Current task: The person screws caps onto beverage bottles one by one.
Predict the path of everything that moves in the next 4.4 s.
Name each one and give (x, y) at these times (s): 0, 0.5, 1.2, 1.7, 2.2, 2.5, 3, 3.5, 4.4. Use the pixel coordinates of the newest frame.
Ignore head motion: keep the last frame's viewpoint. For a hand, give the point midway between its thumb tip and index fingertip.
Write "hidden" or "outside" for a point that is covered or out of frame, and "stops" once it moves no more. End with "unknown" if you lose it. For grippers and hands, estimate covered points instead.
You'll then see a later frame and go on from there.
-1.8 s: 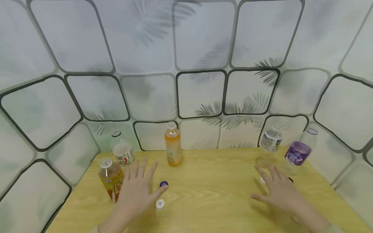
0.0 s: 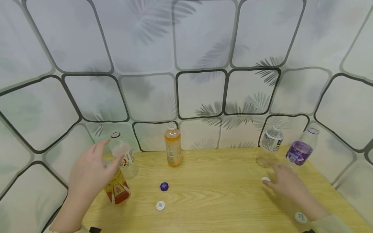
amber tea bottle with yellow and red label: (116, 185) (116, 185) (116, 185) (115, 182) (116, 182) (116, 182) (119, 179) (125, 169) (145, 160)
left hand: (117, 146) (112, 153) (111, 160) (113, 168) (115, 170) (116, 172) (119, 168) (125, 158) (146, 150)
right hand: (263, 170) (267, 178) (265, 179) stops

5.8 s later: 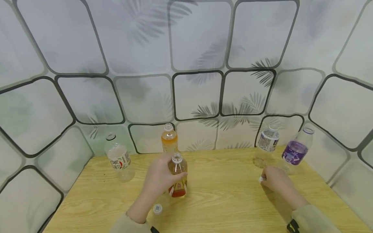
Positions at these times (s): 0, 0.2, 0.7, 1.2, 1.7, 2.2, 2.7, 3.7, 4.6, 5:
amber tea bottle with yellow and red label: (178, 177) (181, 179) (189, 182) (197, 184) stops
white bottle cap: (262, 180) (262, 180) (261, 180) (261, 180) (262, 180) (253, 174) (238, 166) (212, 157) (197, 161) (195, 166)
left hand: (184, 166) (186, 169) (195, 172) (202, 175) stops
right hand: (262, 180) (262, 180) (262, 180) (262, 180) (261, 180) (253, 174) (238, 168) (214, 159) (200, 163) (197, 166)

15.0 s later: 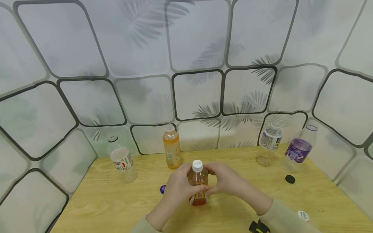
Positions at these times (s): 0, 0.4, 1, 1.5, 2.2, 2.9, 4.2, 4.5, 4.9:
amber tea bottle with yellow and red label: (198, 184) (198, 185) (192, 183) (183, 183) (176, 181) (176, 178) stops
white bottle cap: (198, 165) (198, 165) (190, 165) (182, 165) (174, 163) (173, 160) stops
left hand: (204, 175) (203, 176) (195, 176) (186, 177) (178, 174) (177, 171) (176, 166) (172, 164) (162, 157)
right hand: (201, 182) (201, 181) (195, 181) (186, 182) (179, 179) (179, 176) (180, 172) (187, 168) (198, 160)

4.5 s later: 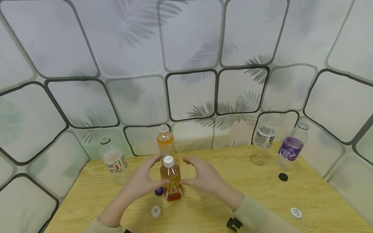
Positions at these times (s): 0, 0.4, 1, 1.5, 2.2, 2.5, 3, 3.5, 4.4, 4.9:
left hand: (166, 166) (157, 159) (140, 148) (122, 137) (105, 137) (108, 141) (111, 144) (111, 145) stops
right hand: (182, 169) (193, 160) (222, 149) (244, 144) (267, 152) (273, 158) (279, 165) (281, 174) (282, 177) (282, 178)

